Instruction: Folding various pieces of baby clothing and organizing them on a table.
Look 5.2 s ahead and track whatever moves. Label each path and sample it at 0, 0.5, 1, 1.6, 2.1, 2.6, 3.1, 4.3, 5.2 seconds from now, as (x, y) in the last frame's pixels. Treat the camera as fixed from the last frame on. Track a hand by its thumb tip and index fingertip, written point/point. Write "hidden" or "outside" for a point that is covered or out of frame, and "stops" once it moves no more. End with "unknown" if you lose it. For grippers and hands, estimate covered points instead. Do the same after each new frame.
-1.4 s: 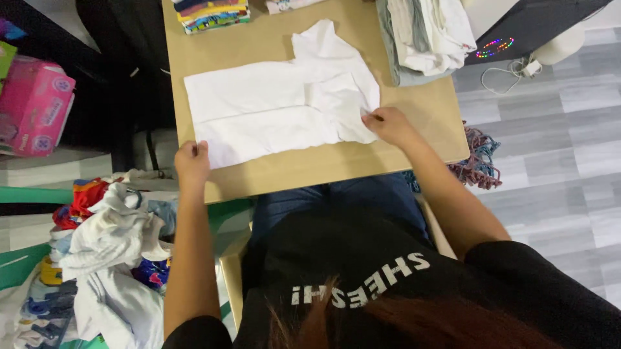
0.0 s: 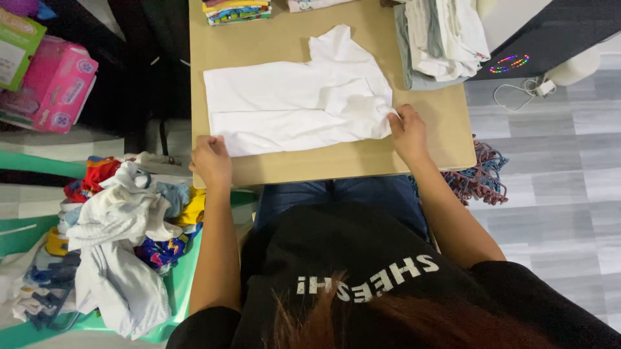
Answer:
white baby T-shirt: (303, 102) (302, 91) (328, 89) outside (312, 103) (308, 95) (310, 104) (310, 83) (309, 103)
left hand: (221, 138)/(214, 140) (219, 129)/(213, 131) (136, 61)/(114, 55) (131, 17)/(128, 8) (216, 155)/(214, 149) (218, 122)/(212, 116) (227, 64)/(212, 61) (238, 125)/(228, 119) (232, 124)/(224, 121)
right hand: (390, 115)/(398, 114) (402, 104)/(406, 106) (520, 16)/(527, 4) outside (413, 134)/(412, 117) (392, 114)/(396, 102) (375, 47)/(387, 46) (377, 89)/(387, 84) (386, 102)/(389, 95)

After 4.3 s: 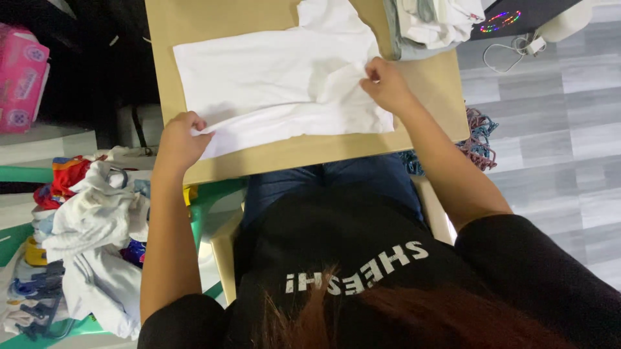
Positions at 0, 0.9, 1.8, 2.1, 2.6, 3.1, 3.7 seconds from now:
white baby T-shirt: (286, 82) (288, 104) (280, 101) (279, 100) (296, 104) (290, 102) (289, 100)
left hand: (211, 136)/(200, 131) (206, 135)/(196, 132) (328, 117)/(321, 104) (328, 102)/(322, 96) (227, 149)/(219, 134) (200, 139)/(188, 126) (242, 118)/(221, 93)
right hand: (360, 82)/(371, 76) (371, 95)/(373, 86) (354, 104)/(357, 93) (364, 93)/(365, 88) (362, 100)/(364, 95) (371, 92)/(377, 82) (366, 106)/(370, 91)

